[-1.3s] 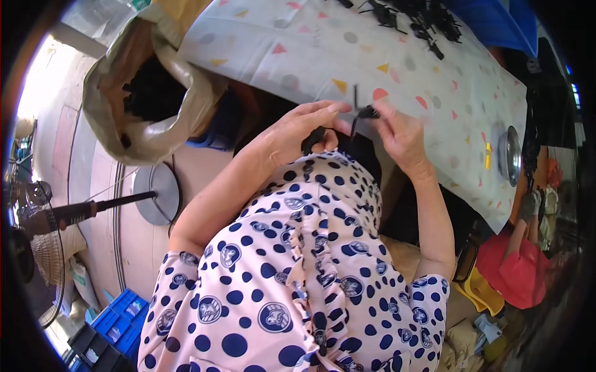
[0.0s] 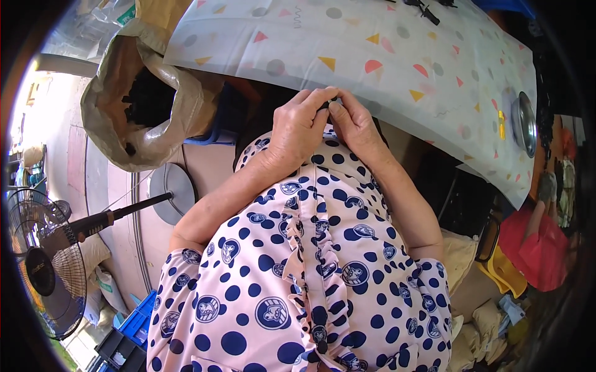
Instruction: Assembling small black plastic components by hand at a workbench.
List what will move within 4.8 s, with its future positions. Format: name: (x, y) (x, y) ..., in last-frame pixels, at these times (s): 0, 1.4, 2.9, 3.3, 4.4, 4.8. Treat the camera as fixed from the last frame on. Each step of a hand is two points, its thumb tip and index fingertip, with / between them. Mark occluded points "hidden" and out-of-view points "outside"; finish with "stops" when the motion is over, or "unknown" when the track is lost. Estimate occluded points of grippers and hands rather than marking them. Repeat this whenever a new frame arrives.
small metal trimming blade: hidden hidden (261, 72) (237, 62) (297, 57) (320, 58)
black plastic part: (328, 103) (330, 109) (254, 73) (231, 67) hidden hidden
black plastic part: hidden hidden outside outside (300, 68) (300, 63)
left hand: (324, 108)/(333, 90) (331, 123)/(339, 99) (266, 81)/(257, 66) (238, 75)/(229, 57) (277, 54)/(315, 50) (308, 70)/(306, 56)
right hand: (330, 104)/(323, 93) (338, 108)/(335, 114) (263, 72)/(267, 82) (240, 65)/(233, 64) (320, 72)/(299, 45) (321, 64)/(316, 49)

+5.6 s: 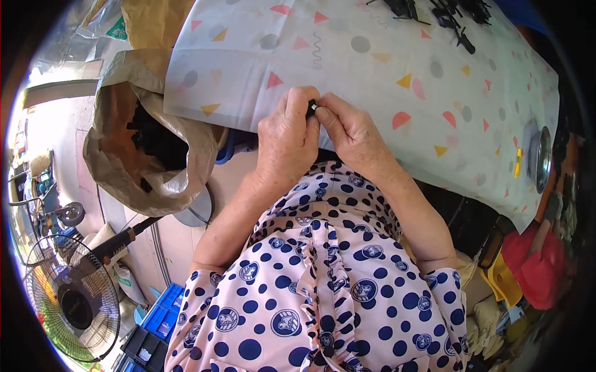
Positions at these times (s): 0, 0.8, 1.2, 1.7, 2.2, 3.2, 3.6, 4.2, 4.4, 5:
small metal trimming blade: (315, 107) (346, 137) (362, 143) (362, 151) (333, 152) (373, 91) (386, 71) hidden hidden hidden
pile of black plastic parts: (442, 9) (442, 9) (442, 9) (442, 9) (442, 9) (442, 9) (442, 9) (442, 9) (442, 9) outside
black plastic part: (310, 109) (327, 145) (339, 151) (341, 152) (330, 140) (297, 89) (170, 124) hidden hidden hidden
left hand: (309, 118)/(313, 98) (317, 169)/(337, 130) (331, 166)/(348, 136) (340, 171)/(351, 141) (324, 157)/(336, 128) (293, 110)/(290, 70) (182, 134)/(172, 111) outside outside outside
right hand: (319, 114)/(315, 113) (337, 160)/(323, 131) (347, 164)/(333, 135) (342, 166)/(332, 141) (338, 157)/(324, 140) (309, 93)/(289, 90) (373, 77)/(362, 80) (496, 8)/(492, 7) outside outside

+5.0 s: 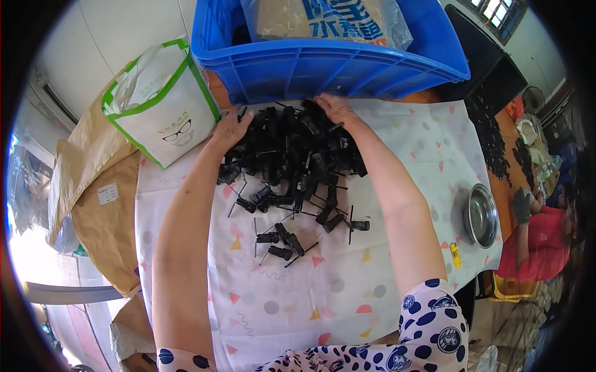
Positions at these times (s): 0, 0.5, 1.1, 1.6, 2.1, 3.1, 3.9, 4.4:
small metal trimming blade: hidden (295, 140) (342, 131) hidden hidden (314, 235) (326, 361) (317, 370)
pile of black plastic parts: (292, 153) (295, 208) (299, 250) (299, 250) (298, 251) (310, 283) stops
black plastic part: hidden (246, 146) (241, 161) (280, 130) (240, 169) (256, 227) (302, 361) (307, 370)
black plastic part: hidden (273, 116) (273, 116) (330, 123) (330, 127) hidden hidden hidden
left hand: (252, 113)/(240, 104) (255, 173)/(251, 158) (245, 157)/(243, 143) (284, 136)/(276, 118) (277, 219)/(280, 206) (261, 245)/(252, 217) outside outside
right hand: (315, 98)/(316, 96) (296, 151)/(293, 149) (358, 128)/(349, 126) (337, 131)/(333, 127) (320, 168)/(315, 176) (305, 235)/(289, 238) (311, 368)/(301, 365) outside/(301, 371)

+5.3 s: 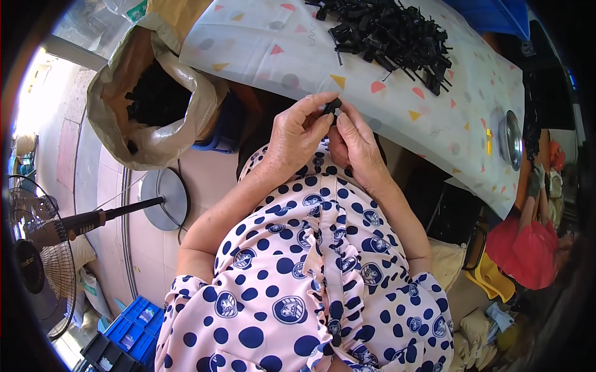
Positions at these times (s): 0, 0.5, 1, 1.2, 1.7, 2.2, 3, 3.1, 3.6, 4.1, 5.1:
small metal trimming blade: (337, 112) (334, 109) (330, 108) (354, 106) (350, 112) (335, 111) (311, 111) (323, 97) (359, 58) (348, 77) (320, 129)
black plastic part: (332, 107) (330, 106) (312, 96) (315, 102) (329, 123) (317, 115) (304, 112) (286, 101) hidden hidden hidden
black plastic part: hidden hidden hidden hidden hidden hidden hidden hidden (339, 52) (318, 114) (307, 119)
left hand: (326, 119)/(333, 97) (323, 116)/(332, 95) (314, 105)/(313, 76) (311, 106)/(315, 84) (327, 129)/(338, 106) (320, 130)/(326, 105) (304, 121)/(304, 105) (289, 108)/(285, 92) (180, 72)/(167, 55) (307, 107)/(321, 98) (313, 132)/(310, 114)
right hand: (343, 113)/(328, 100) (337, 109)/(324, 99) (336, 109)/(325, 100) (343, 114)/(333, 107) (339, 117)/(337, 120) (337, 117)/(321, 122) (313, 113)/(303, 116) (310, 102)/(305, 105) (348, 64)/(349, 66) (323, 136)/(326, 135) (327, 122)/(319, 126)

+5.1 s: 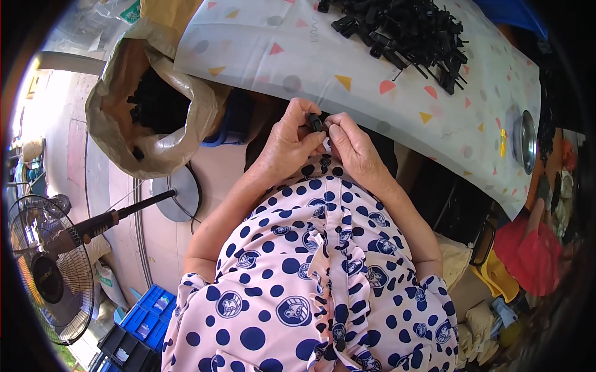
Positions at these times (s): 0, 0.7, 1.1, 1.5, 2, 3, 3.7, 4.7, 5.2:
small metal trimming blade: (327, 133) (319, 117) (351, 115) (350, 116) (332, 120) hidden (381, 101) (349, 115) (342, 111)
black plastic part: (314, 122) (311, 120) (308, 116) (325, 130) (323, 117) (151, 99) hidden hidden hidden
black plastic part: hidden hidden hidden hidden hidden hidden (343, 96) (346, 111) (339, 113)
left hand: (320, 135)/(316, 116) (311, 125)/(311, 108) (304, 117)/(311, 98) (326, 134)/(336, 115) (321, 129)/(326, 105) (158, 102)/(150, 83) (353, 115)/(345, 77) (342, 123)/(348, 103) (336, 123)/(345, 102)
right hand: (334, 126)/(326, 130) (322, 122)/(318, 122) (334, 120)/(328, 118) (333, 124)/(326, 120) (338, 122)/(319, 112) (394, 81)/(397, 65) (362, 104)/(356, 105) (356, 115)/(342, 105) (342, 116)/(333, 110)

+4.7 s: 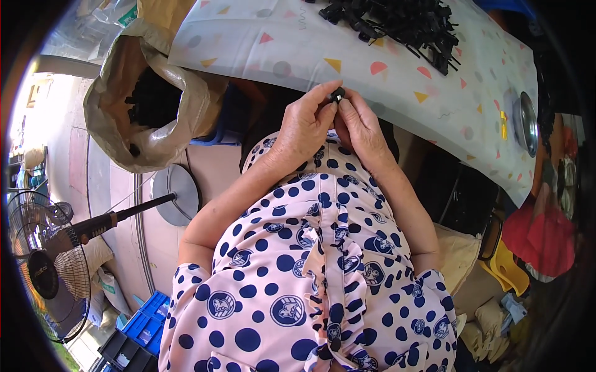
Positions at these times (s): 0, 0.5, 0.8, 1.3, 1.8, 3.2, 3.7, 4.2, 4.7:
small metal trimming blade: (339, 99) (332, 97) (354, 98) (346, 97) (326, 103) (389, 57) (356, 91) (335, 113) (345, 106)
black plastic part: (335, 95) (329, 99) (306, 84) (324, 106) (317, 102) hidden hidden hidden hidden
black plastic part: hidden hidden hidden hidden hidden (379, 77) (339, 104) (325, 111) (328, 104)
left hand: (332, 107)/(337, 87) (326, 108)/(333, 86) (304, 89)/(307, 69) (323, 115)/(332, 95) (323, 113)/(323, 97) (365, 92)/(362, 60) (349, 121)/(350, 90) (332, 121)/(329, 105) (332, 111)/(330, 94)
right hand: (345, 97)/(331, 90) (332, 101)/(323, 97) (339, 99)/(331, 97) (333, 104)/(331, 106) (328, 106)/(319, 110) (389, 57)/(392, 78) (348, 88)/(336, 93) (338, 116)/(331, 118) (341, 108)/(334, 110)

